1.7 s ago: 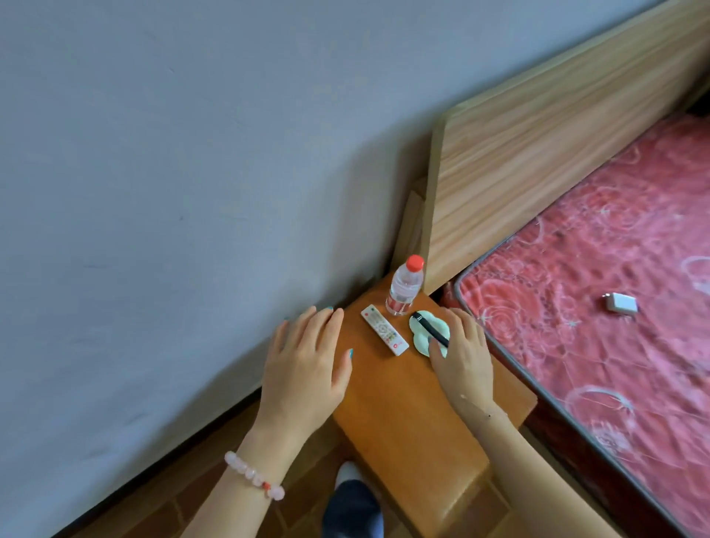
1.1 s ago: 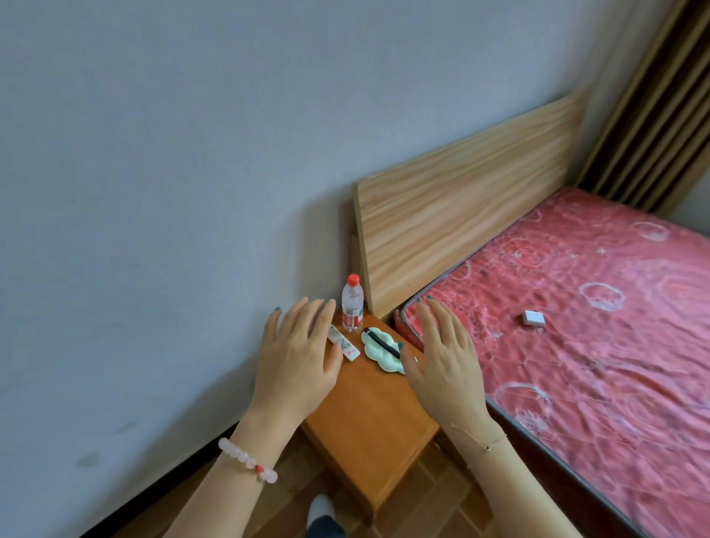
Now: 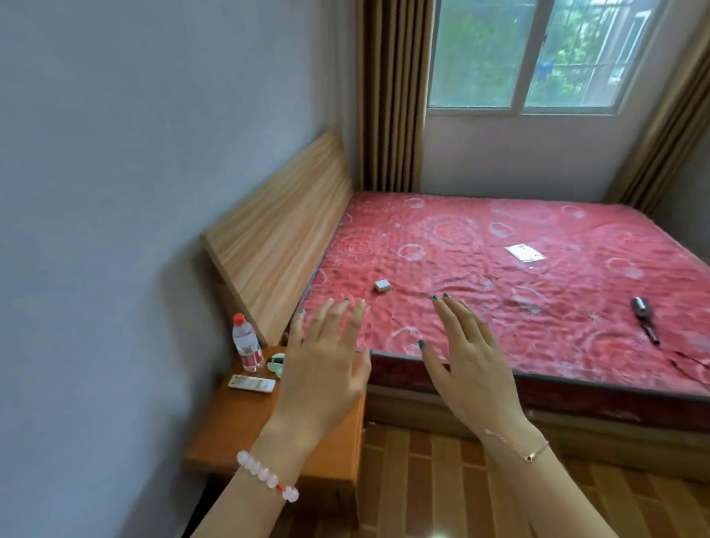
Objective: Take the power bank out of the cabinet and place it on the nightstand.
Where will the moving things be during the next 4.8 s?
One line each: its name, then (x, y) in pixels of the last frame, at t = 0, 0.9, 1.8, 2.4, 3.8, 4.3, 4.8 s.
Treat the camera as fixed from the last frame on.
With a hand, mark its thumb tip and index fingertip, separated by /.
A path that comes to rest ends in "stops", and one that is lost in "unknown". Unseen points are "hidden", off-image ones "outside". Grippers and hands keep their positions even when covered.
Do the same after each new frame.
left hand: (364, 351)/(357, 306) outside unknown

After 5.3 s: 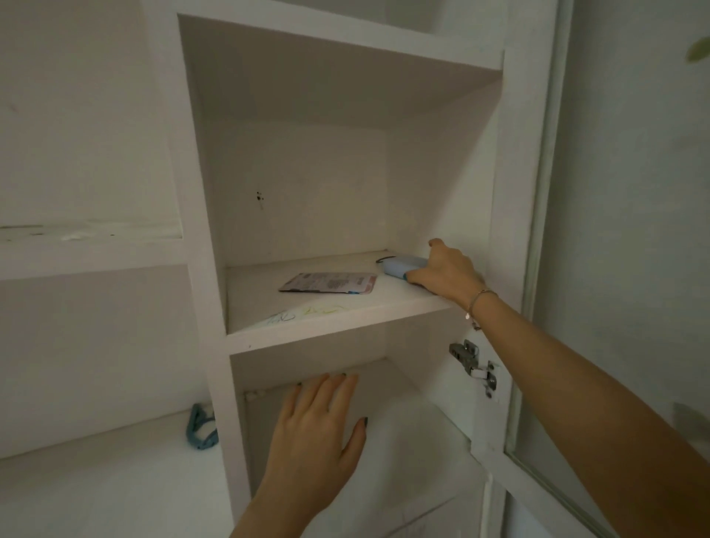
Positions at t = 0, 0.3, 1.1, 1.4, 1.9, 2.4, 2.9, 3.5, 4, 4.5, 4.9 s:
light blue power bank with loop: (407, 267) (436, 272) (455, 445) (398, 489) outside outside hidden hidden hidden hidden hidden
left hand: (361, 420)/(355, 386) (401, 400)/(398, 363) (374, 431)/(414, 425) (319, 481)/(363, 473) outside unknown
right hand: (406, 276)/(429, 250) (433, 283)/(466, 243) (446, 488)/(485, 402) outside/(421, 451) outside/(344, 535) outside unknown

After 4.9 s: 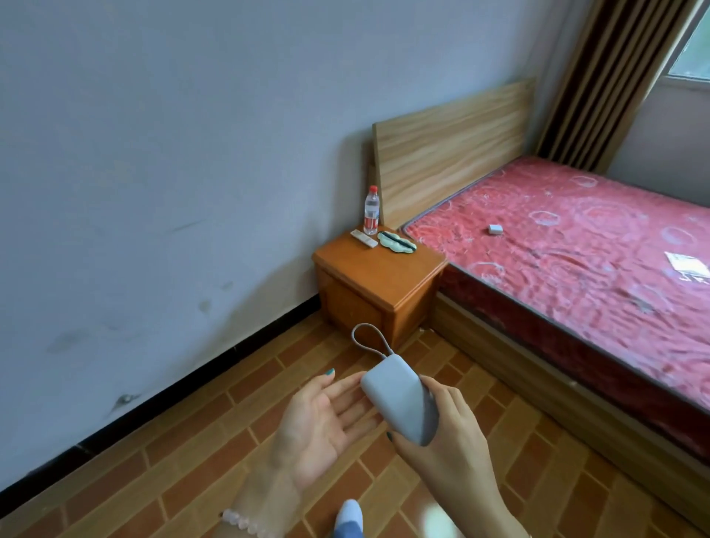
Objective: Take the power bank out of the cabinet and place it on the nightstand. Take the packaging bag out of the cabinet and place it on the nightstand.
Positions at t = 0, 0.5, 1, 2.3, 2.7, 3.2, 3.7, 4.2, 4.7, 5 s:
light blue power bank with loop: (399, 398) (360, 261) (358, 217) (351, 233) (350, 238) (351, 225) (351, 225) (351, 225) hidden hidden
left hand: (338, 374)/(370, 378) (325, 248)/(345, 258) (334, 213)/(346, 222) (331, 218)/(329, 216) (332, 221)/(331, 221) (333, 213)/(331, 209) (343, 176)/(345, 167) (393, 152)/(403, 146) (462, 177)/(483, 171) (508, 235)/(543, 228)
right hand: (386, 439)/(414, 377) (354, 286)/(376, 253) (356, 233)/(369, 215) (351, 242)/(359, 235) (352, 248)/(359, 239) (356, 233)/(362, 227) (371, 183)/(382, 173) (421, 153)/(438, 152) (488, 182)/(526, 181) (541, 255)/(599, 260)

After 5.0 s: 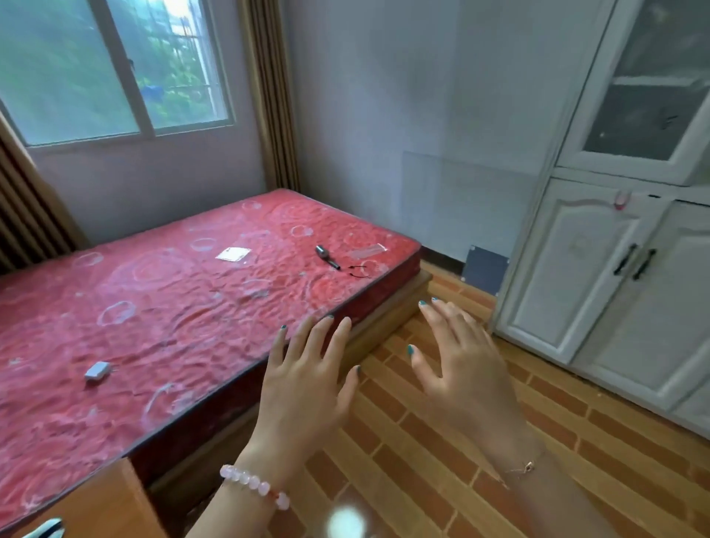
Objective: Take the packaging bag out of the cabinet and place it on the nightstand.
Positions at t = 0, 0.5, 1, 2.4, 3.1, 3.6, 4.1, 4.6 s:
left hand: (354, 366)/(343, 327) (664, 348)/(650, 309) outside outside outside outside outside outside
right hand: (413, 345)/(422, 306) outside outside outside outside outside outside outside

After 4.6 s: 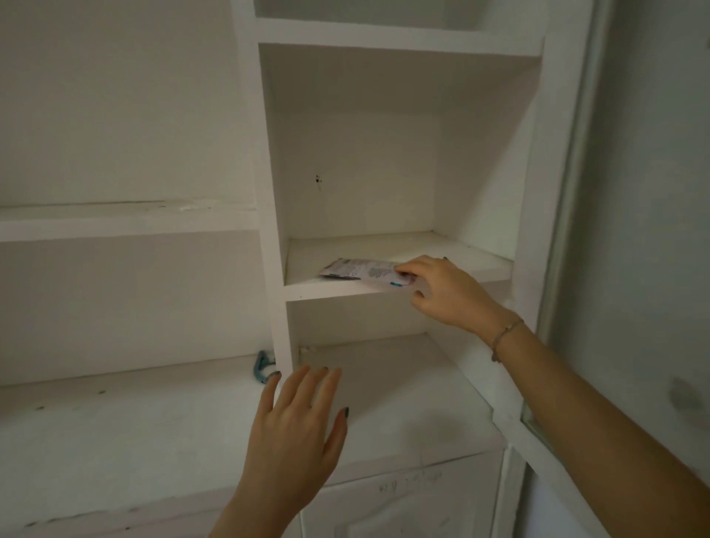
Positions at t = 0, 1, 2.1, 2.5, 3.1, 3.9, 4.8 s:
pink and blue packaging bag: (368, 272) (365, 439) outside outside hidden hidden hidden
left hand: (340, 411)/(332, 381) (270, 503)/(280, 476) outside outside unknown
right hand: (413, 288)/(396, 264) (403, 470)/(395, 470) outside outside unknown

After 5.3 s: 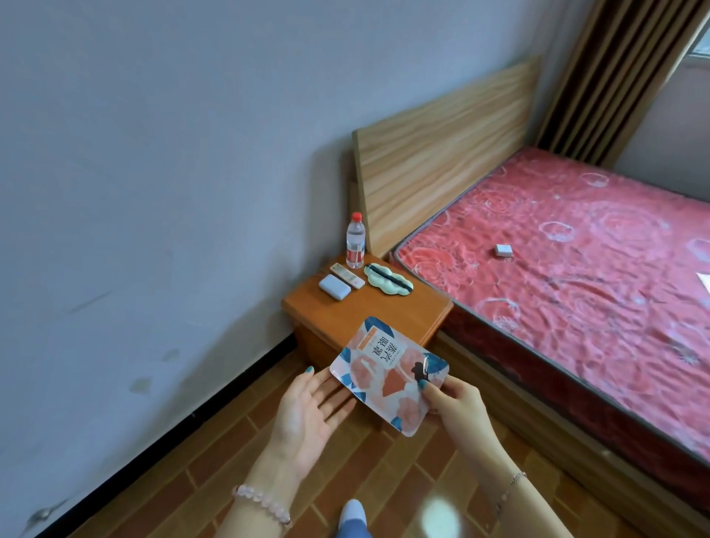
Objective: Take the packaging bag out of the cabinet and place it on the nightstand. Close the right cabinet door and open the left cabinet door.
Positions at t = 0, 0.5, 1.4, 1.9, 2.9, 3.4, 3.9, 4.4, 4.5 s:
pink and blue packaging bag: (389, 374) (343, 298) (317, 298) (313, 294) (310, 293) (310, 293) (310, 293) hidden hidden
left hand: (315, 369)/(340, 366) (298, 301)/(311, 306) (287, 296)/(294, 303) (282, 294)/(278, 294) (271, 203)/(267, 182) (294, 186)/(301, 166) (453, 237)/(478, 202) unknown
right hand: (422, 379)/(411, 384) (366, 311)/(359, 314) (333, 307)/(332, 310) (329, 304)/(333, 308) (334, 213)/(342, 203) (365, 200)/(389, 181) (536, 288)/(604, 264) unknown

